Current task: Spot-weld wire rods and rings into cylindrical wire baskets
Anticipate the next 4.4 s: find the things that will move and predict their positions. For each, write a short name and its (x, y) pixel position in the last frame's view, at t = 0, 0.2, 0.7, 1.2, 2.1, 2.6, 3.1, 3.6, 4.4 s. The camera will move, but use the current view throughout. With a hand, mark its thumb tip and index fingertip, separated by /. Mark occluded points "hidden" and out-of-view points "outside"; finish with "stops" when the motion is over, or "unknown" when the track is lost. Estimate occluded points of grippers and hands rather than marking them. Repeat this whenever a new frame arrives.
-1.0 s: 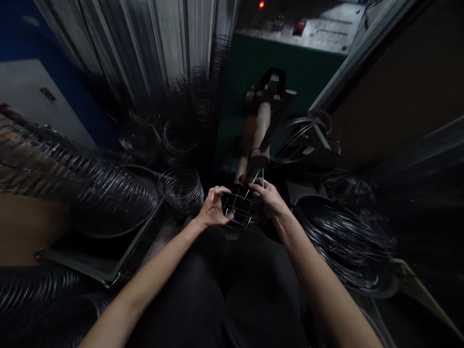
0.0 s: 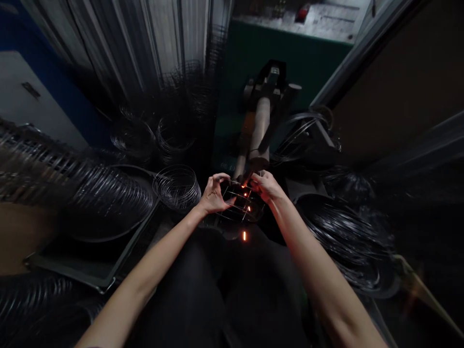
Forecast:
round wire basket: (241, 202) (244, 203) (238, 202) (235, 201) (239, 200) (228, 208) (235, 241) (232, 310) (230, 331)
left hand: (233, 197)/(227, 178) (232, 197)/(226, 175) (224, 195)/(218, 179) (224, 194)/(217, 176) (225, 204)/(219, 173) (216, 179)/(220, 169) (243, 213)/(239, 220) (234, 208)/(228, 216) (229, 215)/(229, 215)
right hand: (245, 170)/(252, 172) (254, 163)/(259, 169) (242, 169)/(251, 171) (242, 168)/(252, 171) (248, 157)/(256, 160) (247, 192)/(247, 200) (263, 230)/(256, 217) (259, 223)/(253, 220) (257, 228)/(244, 211)

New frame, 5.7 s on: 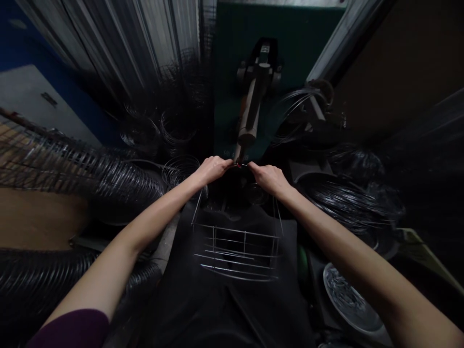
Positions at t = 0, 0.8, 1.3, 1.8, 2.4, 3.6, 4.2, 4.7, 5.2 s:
round wire basket: (236, 246) (234, 245) (234, 257) (217, 233) (228, 205) (212, 186) (212, 184) (214, 186) (211, 182)
left hand: (230, 167)/(231, 166) (230, 166)/(225, 168) (204, 174)/(207, 177) (183, 225)/(189, 222) (202, 192)/(204, 197) (195, 176)/(201, 180) (197, 170)/(203, 175) (198, 168)/(203, 173) (196, 165)/(201, 169)
right hand: (255, 173)/(250, 168) (255, 172)/(254, 178) (256, 181)/(255, 189) (292, 207)/(282, 198) (341, 293)/(343, 295) (241, 175)/(245, 178) (241, 171)/(246, 174) (240, 170)/(243, 171) (257, 182)/(258, 185)

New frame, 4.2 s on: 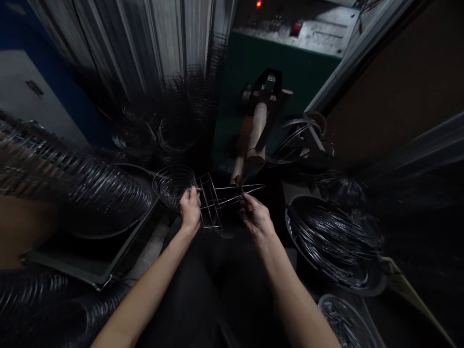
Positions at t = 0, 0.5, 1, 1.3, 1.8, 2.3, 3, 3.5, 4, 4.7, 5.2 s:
round wire basket: (210, 202) (211, 204) (209, 200) (208, 200) (212, 213) (216, 237) (213, 218) (208, 209) stops
short metal rod: hidden hidden hidden hidden hidden hidden hidden (258, 212) (243, 194) (241, 191) (245, 193)
left hand: (195, 185)/(200, 191) (196, 183)/(201, 189) (194, 180)/(198, 184) (193, 178)/(198, 184) (212, 248)/(214, 242) (195, 218)/(195, 224) (197, 208)/(198, 218) (191, 201)/(192, 212) (189, 200)/(191, 211) (191, 194)/(192, 207) (192, 193)/(191, 205)
right hand: (242, 192)/(246, 194) (241, 190)/(244, 192) (257, 204)/(258, 208) (258, 214)/(256, 217) (233, 210)/(231, 214) (275, 283)/(271, 274) (348, 328)/(350, 334) (262, 215)/(261, 214) (244, 195)/(245, 199) (241, 192)/(246, 193) (245, 194)/(246, 196)

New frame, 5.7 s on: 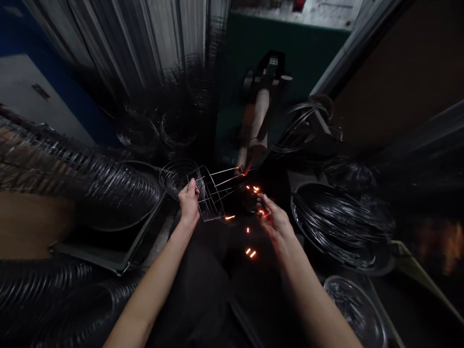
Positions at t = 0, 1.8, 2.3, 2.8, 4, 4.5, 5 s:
round wire basket: hidden hidden hidden (244, 243) (256, 254) (251, 252) (252, 241)
curved wire handle: hidden hidden hidden hidden (305, 226) (262, 217) (257, 205)
right hand: (261, 194)/(262, 196) (270, 269)/(271, 255) (377, 269)/(373, 261) (341, 233)/(345, 227) (307, 205)/(315, 205) (257, 239)/(256, 239) (253, 204)/(254, 208)

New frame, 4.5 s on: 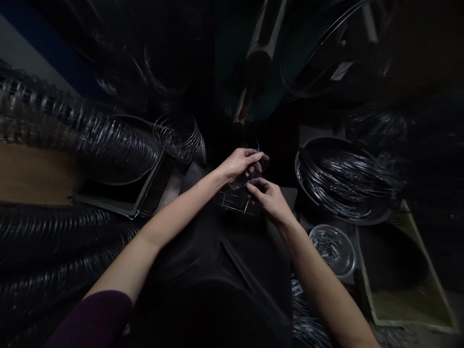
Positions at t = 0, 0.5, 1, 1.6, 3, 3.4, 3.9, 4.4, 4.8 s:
round wire basket: (240, 199) (243, 190) (243, 143) (239, 133) (234, 142) stops
curved wire handle: (256, 166) (253, 155) (254, 112) (251, 112) hidden hidden hidden hidden hidden
curved wire handle: hidden hidden hidden hidden hidden hidden (342, 189) (302, 161) (296, 124)
left hand: (261, 150)/(265, 157) (230, 192)/(233, 170) (234, 151)/(225, 120) (229, 138)/(221, 103) unknown
right hand: (247, 186)/(247, 188) (248, 153)/(249, 159) (248, 102)/(252, 112) (241, 92)/(249, 102) (327, 163)/(326, 162) (332, 196)/(330, 194) (334, 190)/(330, 198) (271, 214)/(264, 212) (280, 159)/(277, 155)

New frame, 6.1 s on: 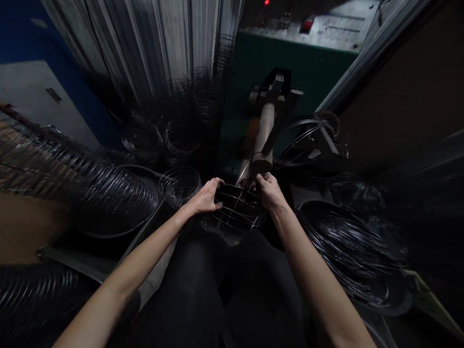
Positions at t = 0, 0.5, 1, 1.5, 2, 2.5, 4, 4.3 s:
round wire basket: (238, 207) (237, 205) (240, 213) (245, 304) (237, 293) (234, 290) (244, 215) (244, 210)
curved wire handle: (251, 181) (249, 180) (256, 186) (262, 233) (263, 235) (252, 233) (262, 185) (260, 182)
left hand: (221, 203)/(224, 187) (219, 200)/(222, 185) (218, 207)/(226, 191) (222, 274)/(221, 227) (285, 259)/(285, 252) (263, 245)/(264, 250) (234, 216)/(235, 200) (234, 210)/(233, 193)
right hand: (252, 170)/(255, 172) (249, 169)/(252, 174) (261, 163)/(265, 166) (279, 272)/(274, 265) (249, 213)/(246, 212) (242, 278)/(239, 278) (251, 187)/(256, 188) (250, 183)/(255, 184)

